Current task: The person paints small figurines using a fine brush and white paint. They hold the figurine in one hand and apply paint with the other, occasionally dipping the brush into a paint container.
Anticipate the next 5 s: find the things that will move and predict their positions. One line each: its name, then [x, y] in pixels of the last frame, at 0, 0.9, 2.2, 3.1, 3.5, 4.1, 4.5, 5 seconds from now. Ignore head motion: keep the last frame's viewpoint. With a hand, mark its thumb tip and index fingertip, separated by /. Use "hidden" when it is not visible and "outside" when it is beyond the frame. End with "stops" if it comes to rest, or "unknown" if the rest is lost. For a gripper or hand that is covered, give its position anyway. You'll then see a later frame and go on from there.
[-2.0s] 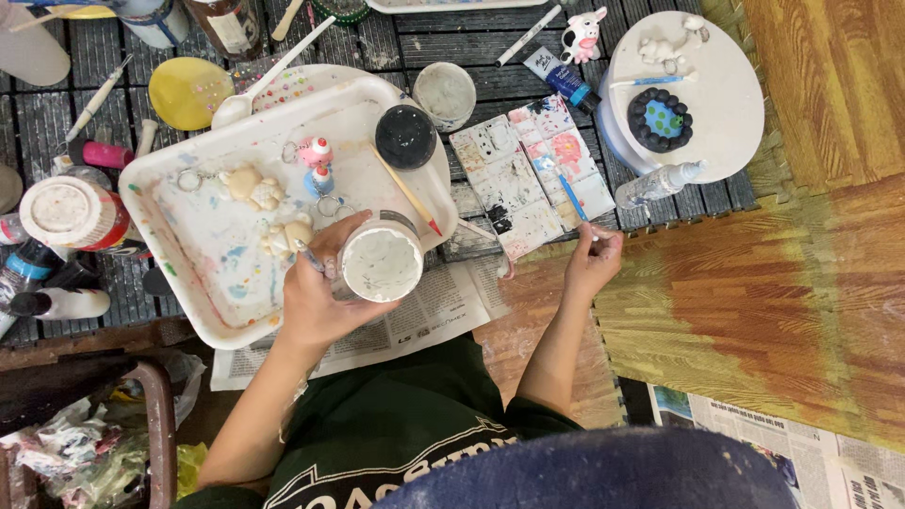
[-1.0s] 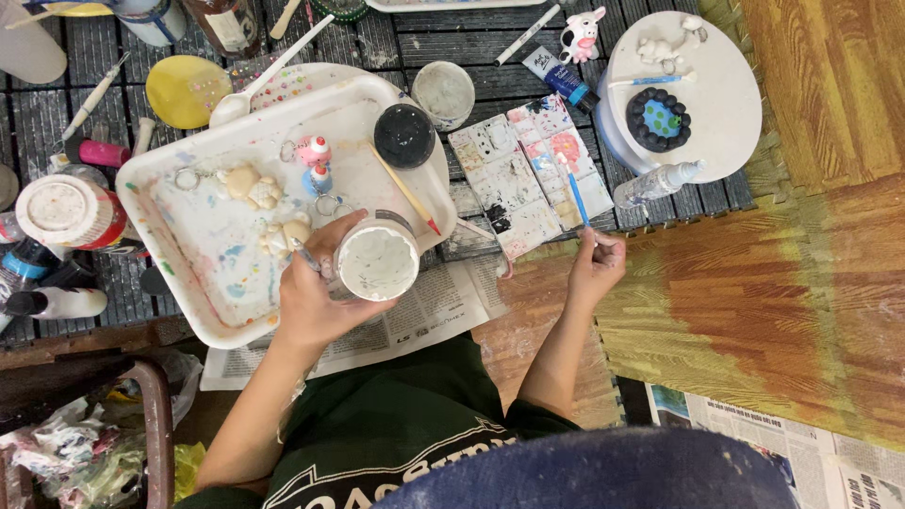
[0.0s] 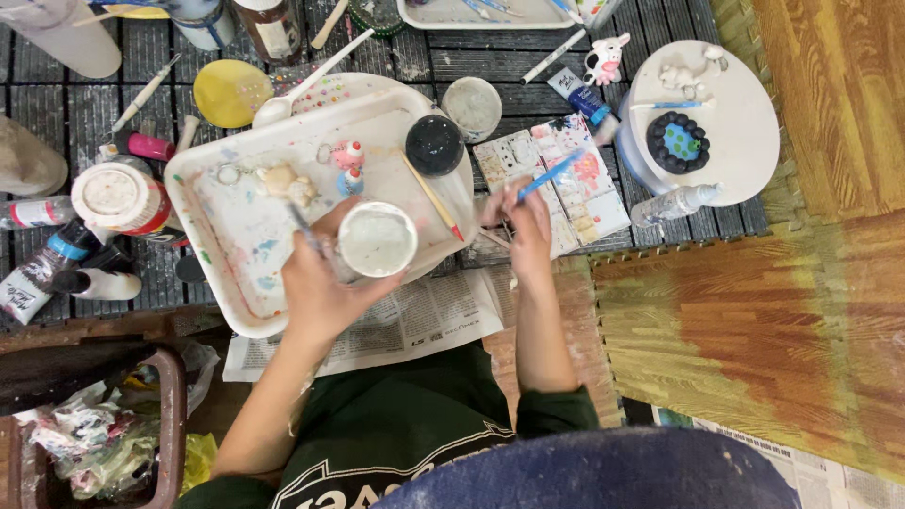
white paint jar: [375, 240] [400, 237] [396, 237] [397, 246] [394, 247] [402, 250] [404, 248] [398, 243]
blue sculpting tool with white tips: [549, 175] [508, 177] [503, 218] [490, 218] [519, 253] [436, 266] [452, 272] [515, 179]
fine silver paintbrush: [303, 226] [346, 207] [340, 216] [332, 244] [332, 247] [349, 250] [357, 241] [339, 220]
left hand: [401, 265]/[332, 222] [414, 266]/[353, 210] [414, 265]/[352, 214] [412, 275]/[361, 208] [412, 273]/[340, 217] [414, 277]/[354, 226] [417, 277]/[359, 215] [417, 267]/[356, 219]
right hand: [502, 198]/[496, 201] [513, 182]/[496, 165] [514, 233]/[514, 214] [508, 249]/[516, 236] [559, 265]/[553, 259] [461, 285]/[466, 284] [490, 298]/[499, 293] [509, 202]/[516, 198]

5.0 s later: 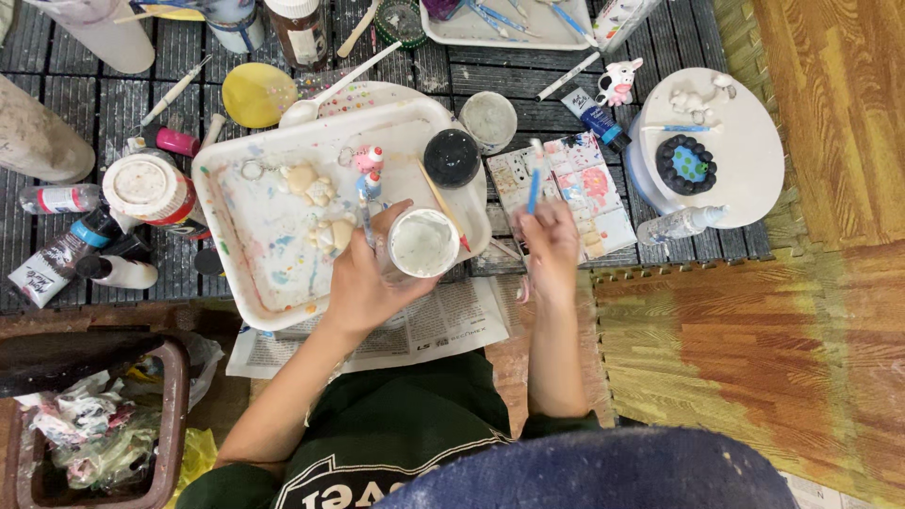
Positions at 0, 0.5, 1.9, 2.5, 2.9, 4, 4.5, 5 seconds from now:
white paint jar: [421, 245] [414, 229] [441, 228] [444, 219] [442, 227] [557, 97] [538, 101] [538, 101]
black jar lid: [452, 158] [452, 164] [472, 215] [488, 209] [487, 215] [573, 72] [546, 85] [546, 85]
blue sculpting tool with white tips: [534, 191] [465, 127] [513, 193] [520, 193] [524, 174] [601, 30] [573, 73] [416, 203]
fine silver paintbrush: [366, 219] [358, 180] [423, 146] [379, 164] [392, 167] [407, 165] [397, 144] [430, 172]
left hand: [437, 270]/[384, 220] [432, 261]/[374, 217] [454, 270]/[411, 195] [449, 253]/[409, 195] [442, 277]/[401, 213] [397, 210]/[397, 216] [403, 198]/[412, 174] [426, 216]/[444, 211]
right hand: [527, 213]/[534, 210] [441, 192]/[462, 131] [457, 235]/[486, 206] [495, 204]/[477, 186] [493, 212]/[493, 190] [544, 76]/[593, 59] [544, 109]/[534, 124] [459, 220]/[446, 226]

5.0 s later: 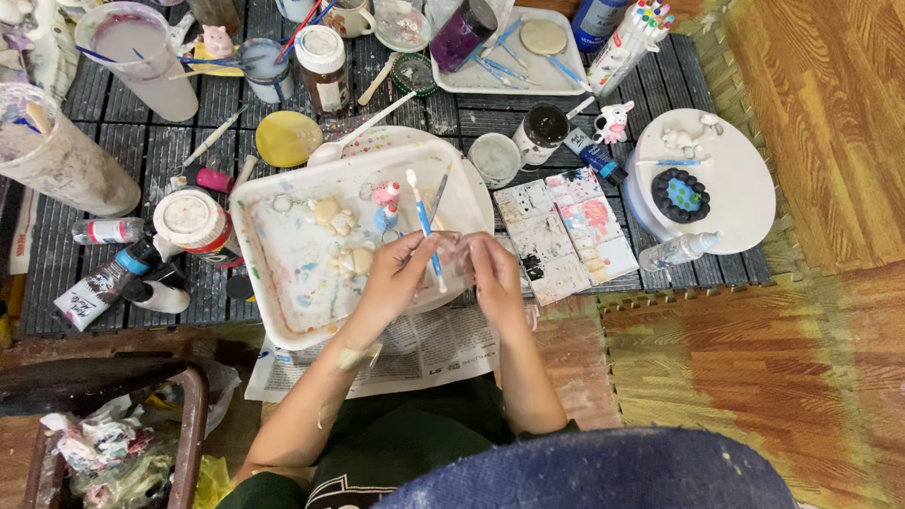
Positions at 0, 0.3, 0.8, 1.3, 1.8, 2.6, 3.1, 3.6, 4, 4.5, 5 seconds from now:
blue sculpting tool with white tips: [426, 229] [427, 246] [511, 254] [575, 259] [576, 259] [573, 255] [545, 260] [550, 269] [553, 263] stops
fine silver paintbrush: [438, 201] [445, 218] [653, 285] [656, 289] [639, 283] [638, 275] [639, 274] [638, 265] [631, 268] [641, 291] [622, 296]
left hand: [435, 241]/[452, 236] [434, 257]/[450, 261] [517, 259]/[525, 282] [571, 260]/[569, 281] [576, 255]/[572, 275] [573, 252]/[567, 273] [547, 254]/[544, 276] [550, 265]/[545, 287] [551, 272]/[552, 287] [544, 263]/[555, 276] [546, 259]/[556, 278]
right hand: [466, 245]/[453, 251] [465, 246]/[448, 219] [642, 252]/[639, 238] [649, 273]/[645, 271] [631, 273]/[631, 271] [629, 265]/[630, 263] [629, 263]/[630, 259] [626, 257]/[630, 253] [619, 261]/[619, 256] [627, 280]/[633, 279] [607, 282]/[619, 288]

